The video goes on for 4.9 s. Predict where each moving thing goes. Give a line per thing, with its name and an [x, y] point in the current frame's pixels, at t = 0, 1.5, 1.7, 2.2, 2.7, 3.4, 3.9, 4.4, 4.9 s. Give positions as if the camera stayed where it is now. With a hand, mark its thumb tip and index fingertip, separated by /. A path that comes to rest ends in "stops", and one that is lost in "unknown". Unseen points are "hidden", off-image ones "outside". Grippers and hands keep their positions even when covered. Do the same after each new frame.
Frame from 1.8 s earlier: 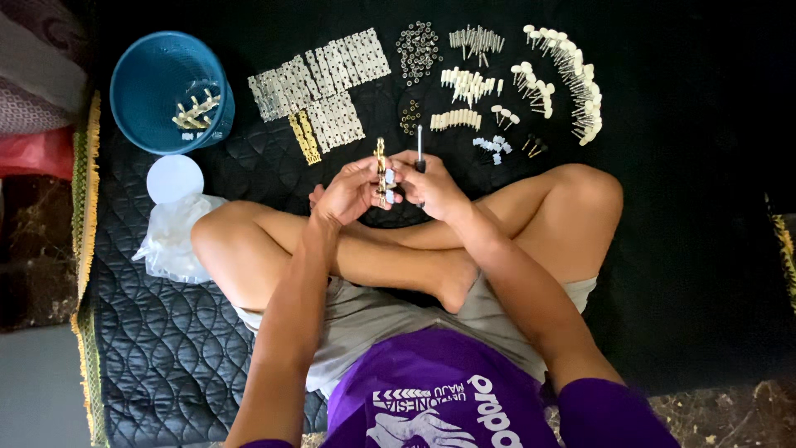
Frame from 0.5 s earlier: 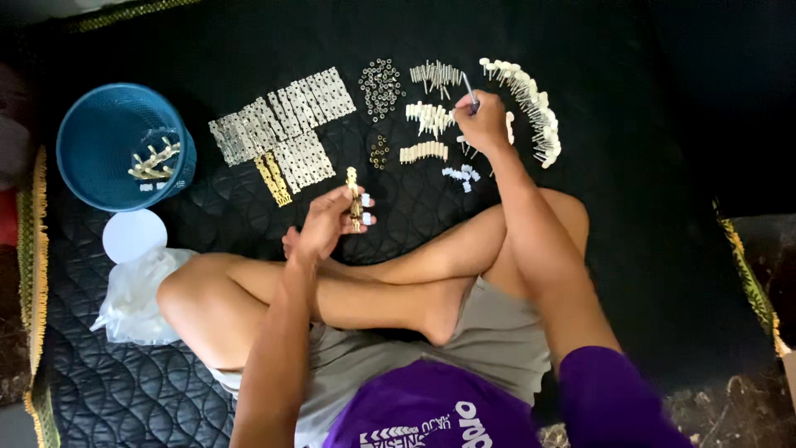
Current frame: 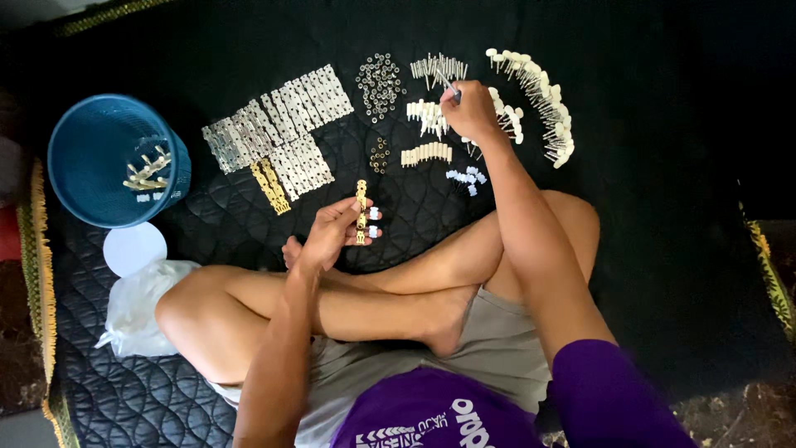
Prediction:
gold metal tuner plate: [361, 212] [358, 229] [353, 218] [351, 217] [353, 218] [349, 205] [349, 206] [349, 199] [348, 197]
black-handled screwdriver: [454, 92] [373, 212] [379, 154] [383, 162] [380, 164] [373, 189] [390, 164] [467, 157] [470, 160]
small white tuner knob: [374, 214] hidden [365, 220] [364, 217] [366, 216] [362, 203] [379, 173] hidden hidden
small white tuner knob: [374, 231] [371, 240] [366, 235] [365, 233] [367, 234] [367, 221] [367, 220] [368, 216] [367, 212]
left hand: [360, 202]/[374, 206] [353, 214]/[368, 210] [348, 212]/[363, 210] [346, 211]/[361, 209] [348, 212]/[362, 209] [358, 218]/[357, 192] [357, 217]/[357, 196] [364, 221]/[359, 199] [363, 222]/[356, 195]
right hand: [447, 102]/[442, 106] [368, 218]/[367, 213] [380, 167]/[380, 169] [380, 166]/[382, 165] [378, 164]/[379, 164] [358, 205]/[358, 201] [381, 180]/[379, 175] [471, 176]/[470, 178] [473, 187]/[476, 181]

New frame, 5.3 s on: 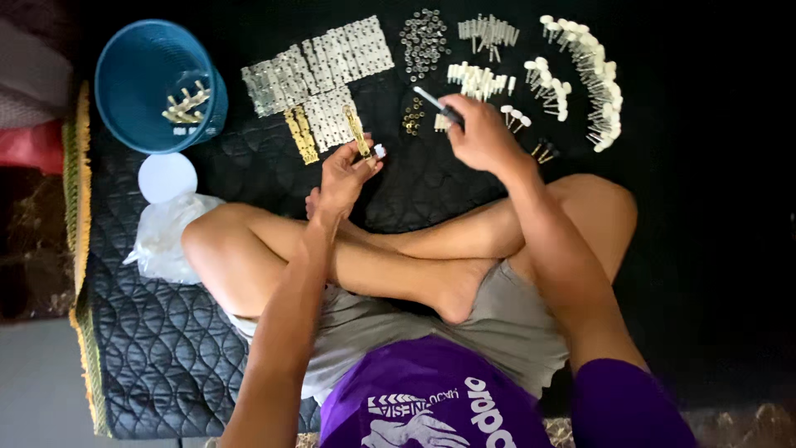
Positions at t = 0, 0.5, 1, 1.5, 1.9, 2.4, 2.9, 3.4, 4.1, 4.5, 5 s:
gold metal tuner plate: [358, 132] [334, 128] [335, 127] [343, 130] [352, 133] [351, 134] [345, 132] stops
black-handled screwdriver: [445, 109] [386, 149] [380, 155] [381, 159] [378, 173] [382, 169] [374, 167] [367, 163] stops
small white tuner knob: [379, 151] [362, 140] [362, 139] [363, 137] [368, 148] [364, 147] stops
left hand: [373, 160]/[368, 144] [361, 152]/[353, 138] [362, 152]/[353, 136] [366, 151]/[358, 130] [370, 151]/[362, 135] stops
right hand: [447, 127]/[438, 106] [385, 155]/[384, 142] [380, 162]/[383, 151] [381, 159]/[381, 156] [375, 175]/[369, 187] [382, 178]/[388, 172] [373, 173]/[369, 163] [370, 171]/[368, 164] [369, 171]/[378, 168] [367, 169]/[380, 167] [370, 173]/[373, 168]

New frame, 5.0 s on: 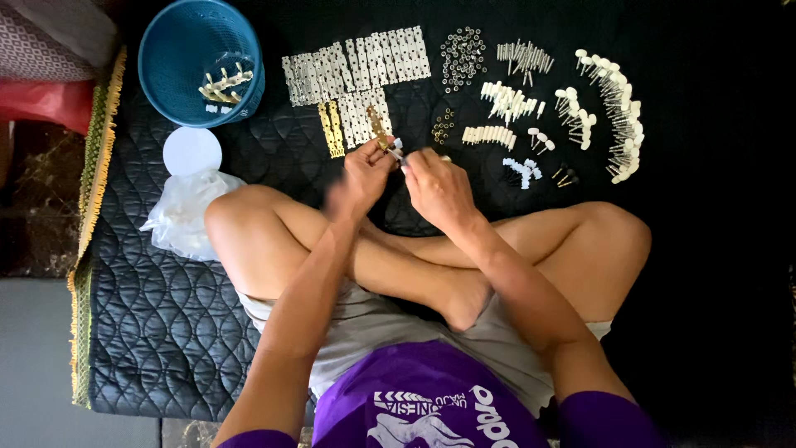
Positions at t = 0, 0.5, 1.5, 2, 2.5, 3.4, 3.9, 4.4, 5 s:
gold metal tuner plate: [378, 127] [379, 128] [379, 129] [381, 128] [379, 127] [402, 150] [400, 153] [406, 142] [404, 139]
black-handled screwdriver: [405, 164] [404, 162] [404, 164] [410, 160] [413, 155] [449, 146] [471, 137] [534, 77] [491, 77]
small white tuner knob: [397, 143] [398, 143] [398, 144] [402, 144] [403, 143] [415, 167] [410, 159] [424, 161] [424, 159]
left hand: [397, 151]/[393, 136] [397, 152]/[393, 138] [399, 152]/[393, 136] [400, 157]/[397, 138] [388, 144]/[397, 139] [405, 159]/[416, 162] [399, 154]/[411, 156] [413, 153]/[421, 158] [411, 151]/[422, 153]
right hand: [407, 170]/[411, 166] [411, 172]/[408, 166] [404, 166]/[417, 164] [412, 166]/[420, 166] [427, 161]/[417, 156] [418, 160]/[414, 156] [443, 147]/[438, 139] [526, 82]/[518, 83] [489, 92]/[490, 94]

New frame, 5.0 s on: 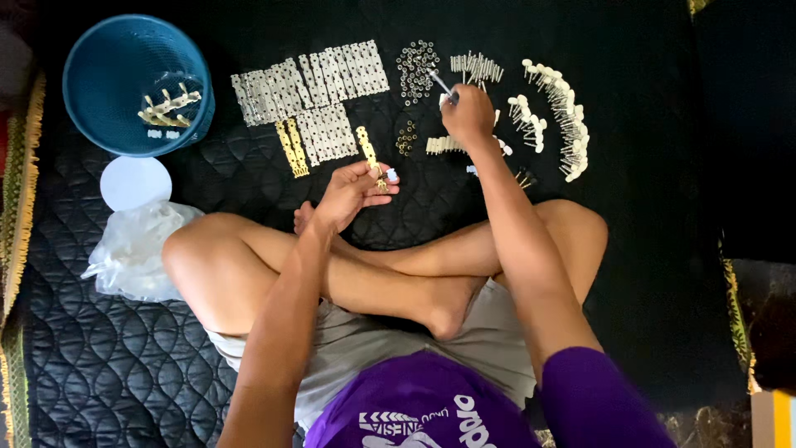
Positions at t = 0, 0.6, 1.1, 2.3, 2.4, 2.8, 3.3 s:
gold metal tuner plate: [371, 157] [375, 164] [376, 168] [367, 170] stops
black-handled screwdriver: [448, 91] [431, 165] [400, 195] [400, 162] [402, 158] [409, 172] [418, 168]
right hand: [447, 105]/[448, 106] [402, 172]/[400, 167] [385, 188]/[381, 179] [406, 168]/[402, 159] [404, 164]/[403, 160] [386, 183]/[384, 179] [396, 174]/[394, 170]

